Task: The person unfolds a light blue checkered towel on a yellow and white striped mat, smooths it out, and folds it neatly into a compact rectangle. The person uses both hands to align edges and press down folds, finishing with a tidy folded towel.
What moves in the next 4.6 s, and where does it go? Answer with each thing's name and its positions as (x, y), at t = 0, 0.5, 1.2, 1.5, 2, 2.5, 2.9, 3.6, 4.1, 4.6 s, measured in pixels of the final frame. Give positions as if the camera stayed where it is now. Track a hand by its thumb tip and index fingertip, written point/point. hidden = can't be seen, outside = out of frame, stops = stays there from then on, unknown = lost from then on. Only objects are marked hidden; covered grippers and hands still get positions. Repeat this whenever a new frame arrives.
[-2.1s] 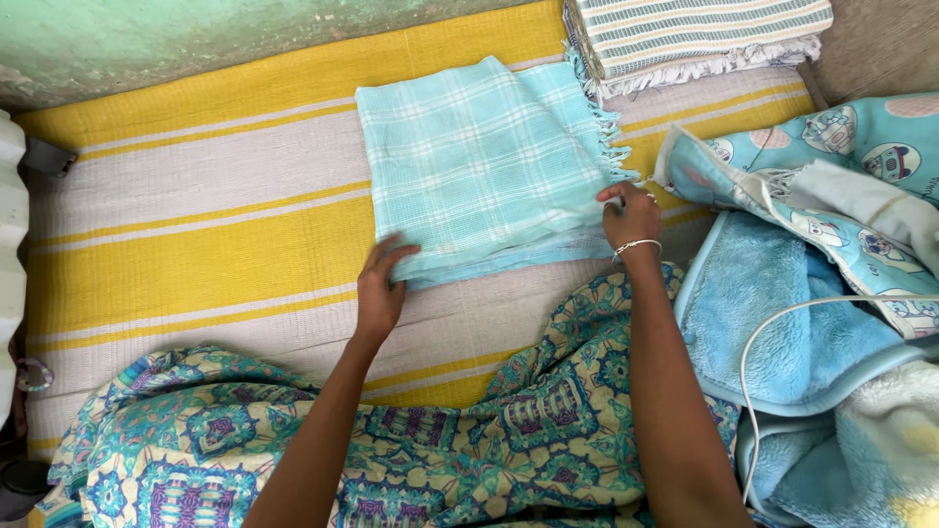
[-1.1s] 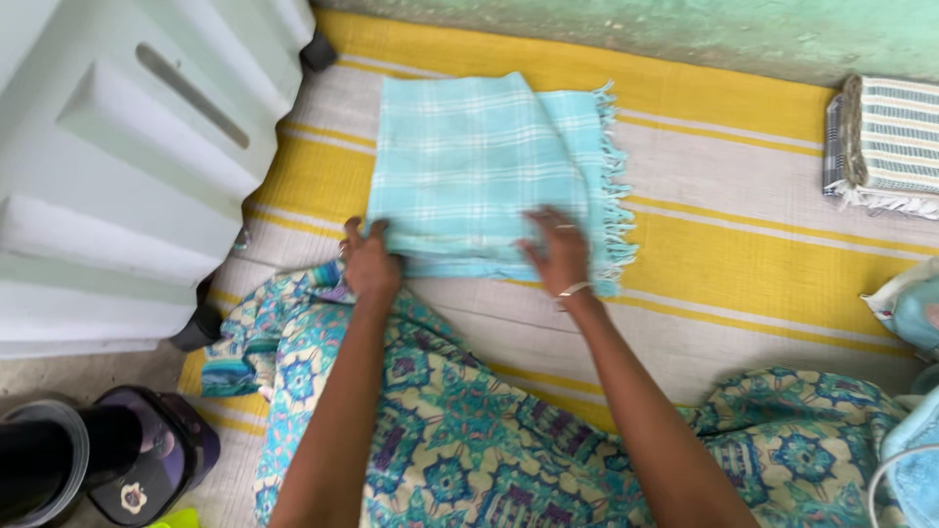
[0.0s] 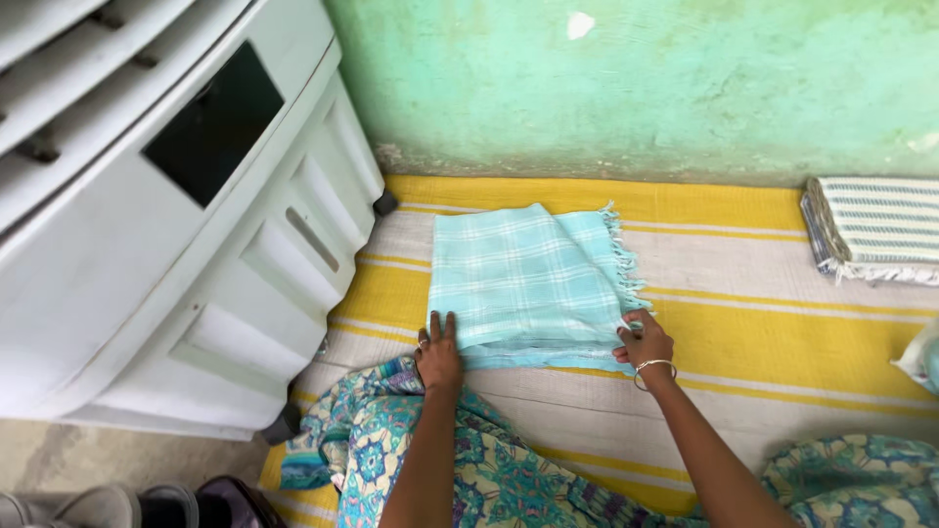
left hand: (448, 349)/(451, 313) (443, 349)/(455, 304) (491, 349)/(501, 310) (471, 351)/(500, 314) (466, 351)/(503, 314) (465, 350)/(502, 314) (426, 349)/(444, 295) (470, 352)/(468, 306) (546, 373)/(573, 352) (544, 367)/(555, 362)
right hand: (622, 328)/(628, 321) (613, 322)/(619, 328) (590, 350)/(602, 327) (606, 331)/(622, 330) (606, 335)/(619, 342) (603, 330)/(612, 344) (619, 335)/(629, 331) (622, 351)/(633, 348) (620, 335)/(631, 335) (628, 339)/(640, 347)

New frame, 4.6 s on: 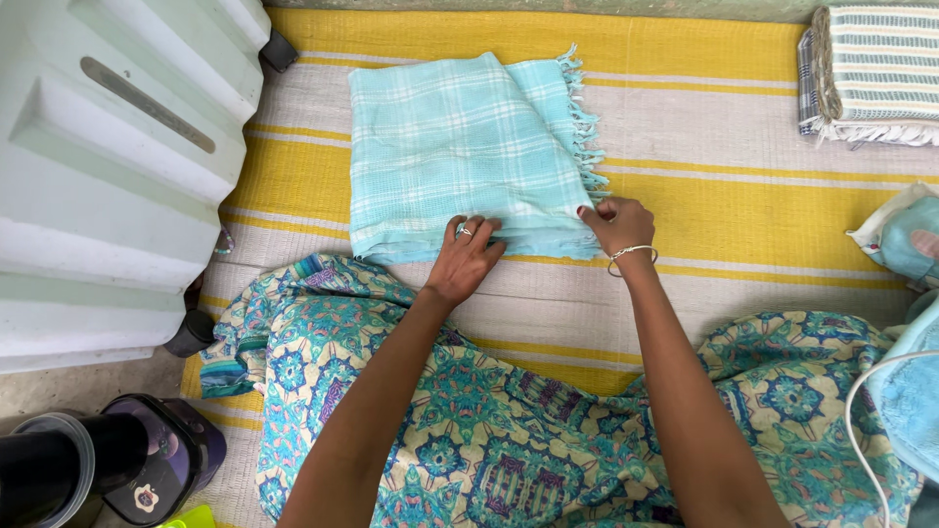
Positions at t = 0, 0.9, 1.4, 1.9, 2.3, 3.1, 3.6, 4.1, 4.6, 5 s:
light blue checkered towel: (469, 158) (469, 168) (523, 208) (517, 216) (513, 208) (517, 209) (521, 213) (515, 211) (512, 225) (510, 221)
left hand: (483, 253)/(495, 246) (492, 263)/(492, 212) (486, 291)/(507, 234) (408, 213)/(436, 187) (509, 197)/(501, 166) (586, 335)/(586, 269) (492, 232)/(444, 213) (533, 306)/(497, 305) (491, 323)/(456, 315) (466, 330)/(458, 331)
right hand: (577, 215)/(591, 224) (569, 241)/(597, 223) (582, 318)/(589, 311) (613, 173)/(628, 153) (600, 147)/(614, 150) (639, 185)/(657, 187) (536, 236)/(544, 197) (617, 207)/(635, 200) (629, 218)/(638, 212) (643, 208)/(654, 210)

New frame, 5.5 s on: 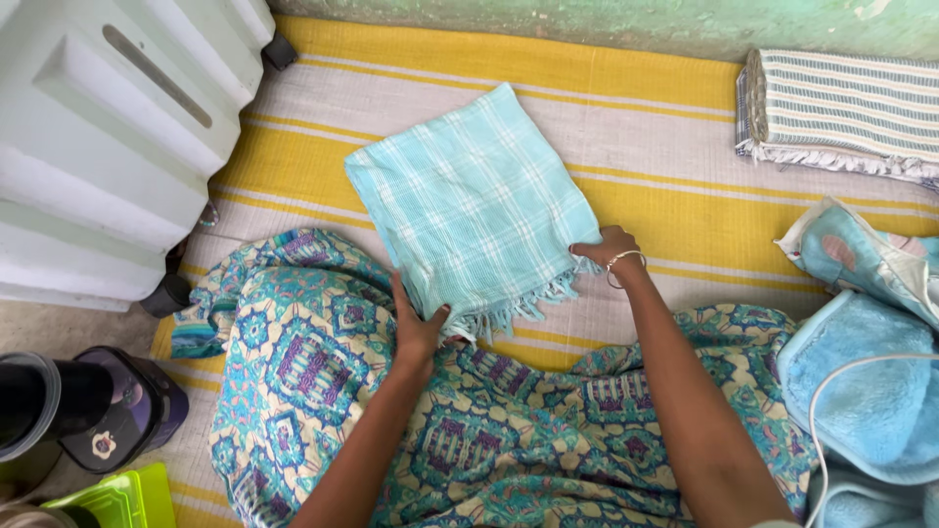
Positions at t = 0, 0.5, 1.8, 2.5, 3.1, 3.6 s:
light blue checkered towel: (472, 210) (583, 118) (549, 202) (539, 197) stops
left hand: (444, 305)/(403, 270) (415, 9)/outside (452, 281)/(440, 257) (455, 267)/(456, 240) (507, 123)/(494, 94) (507, 130)/(495, 98)
right hand: (573, 247)/(591, 244) (744, 19)/outside (471, 210)/(461, 180) (451, 258)/(445, 223) (516, 168)/(521, 145) (566, 138)/(590, 115)

